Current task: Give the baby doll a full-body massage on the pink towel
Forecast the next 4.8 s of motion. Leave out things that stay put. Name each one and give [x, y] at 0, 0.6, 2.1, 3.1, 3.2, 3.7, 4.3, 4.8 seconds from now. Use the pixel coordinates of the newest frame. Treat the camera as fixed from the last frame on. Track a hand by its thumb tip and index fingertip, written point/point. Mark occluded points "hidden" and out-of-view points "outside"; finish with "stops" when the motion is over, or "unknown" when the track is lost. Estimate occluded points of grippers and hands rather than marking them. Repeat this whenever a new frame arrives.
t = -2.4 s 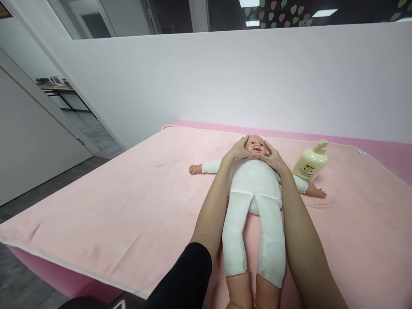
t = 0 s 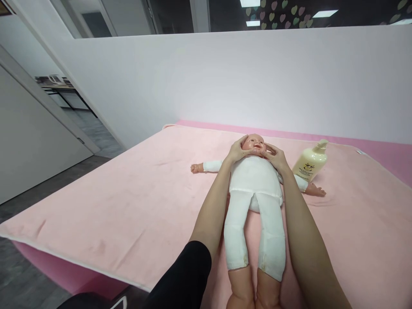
left hand: [257, 151]/[249, 135] [261, 156]/[252, 134] [289, 141]/[311, 142] [265, 200]/[272, 196] [261, 200]/[267, 191] [258, 187]/[259, 173] [243, 175]/[244, 163] [232, 176]/[237, 168]
right hand: [260, 151]/[262, 143] [256, 154]/[263, 141] [327, 150]/[315, 138] [268, 185]/[257, 180] [267, 186]/[256, 181] [254, 181]/[253, 170] [249, 187]/[239, 175] [245, 176]/[249, 165]

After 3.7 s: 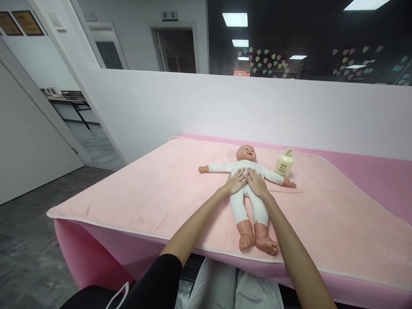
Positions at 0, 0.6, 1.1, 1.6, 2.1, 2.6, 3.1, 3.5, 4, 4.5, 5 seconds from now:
left hand: [249, 179]/[249, 172] [238, 173]/[238, 165] [230, 174]/[234, 169] [252, 187]/[258, 188] [245, 178]/[246, 170] [234, 175]/[235, 171] [243, 180]/[241, 170] [254, 187]/[262, 185] [251, 182]/[253, 175] [244, 178]/[246, 170] [236, 176]/[238, 169]
right hand: [246, 176]/[245, 169] [243, 180]/[235, 173] [239, 173]/[242, 166] [256, 173]/[260, 170] [252, 175]/[252, 170] [242, 179]/[242, 171] [252, 175]/[254, 169] [260, 175]/[259, 170] [261, 174]/[260, 171] [245, 178]/[241, 176] [242, 179]/[241, 172]

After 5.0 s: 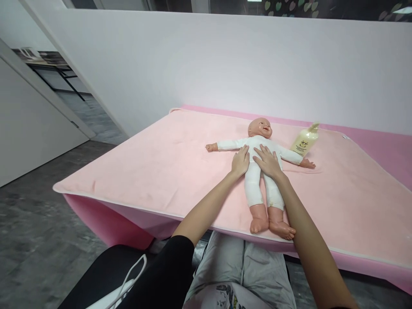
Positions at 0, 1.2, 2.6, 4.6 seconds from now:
left hand: [248, 153]/[250, 146] [268, 164]/[271, 157] [266, 165]/[268, 158] [246, 152]/[244, 147]
right hand: [254, 157]/[253, 149] [275, 153]/[275, 150] stops

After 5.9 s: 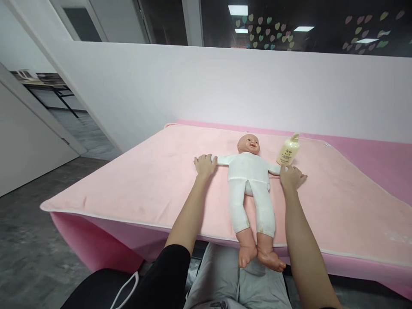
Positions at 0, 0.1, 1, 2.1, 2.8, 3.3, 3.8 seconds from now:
left hand: [215, 158]/[213, 157] [209, 155]/[209, 154] [222, 158]/[222, 160] [238, 162]/[241, 152] [241, 160]/[240, 149] [218, 154]/[213, 152] [228, 155]/[221, 144]
right hand: [285, 167]/[285, 168] [295, 168]/[292, 166] [277, 167]/[278, 168] [270, 161]/[277, 153] [264, 167]/[264, 159] [280, 165]/[290, 166] [269, 163]/[271, 151]

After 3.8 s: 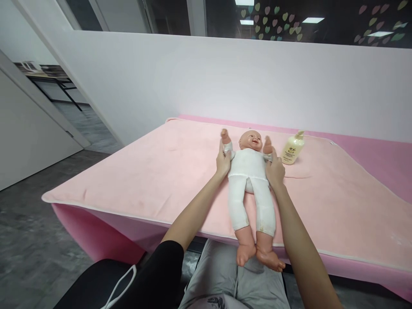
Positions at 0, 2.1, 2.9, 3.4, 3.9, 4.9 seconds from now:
left hand: [230, 152]/[222, 140] [223, 150]/[218, 144] [231, 151]/[228, 141] [227, 149]/[223, 142] [240, 157]/[242, 147] [232, 151]/[229, 144]
right hand: [271, 161]/[274, 148] [282, 160]/[288, 156] [277, 158]/[279, 151] [278, 158]/[279, 152] [269, 161]/[268, 150] [276, 157]/[278, 152]

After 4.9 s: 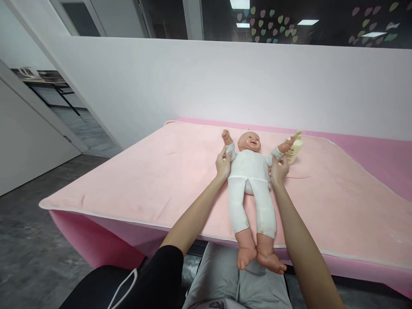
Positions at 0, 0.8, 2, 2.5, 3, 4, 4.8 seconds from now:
left hand: [231, 152]/[228, 146] [230, 152]/[228, 146] [219, 147]/[210, 135] unknown
right hand: [275, 158]/[277, 153] [279, 159]/[282, 156] [295, 166]/[302, 162] [286, 163]/[290, 159] [272, 165]/[270, 164] [274, 157]/[284, 153] unknown

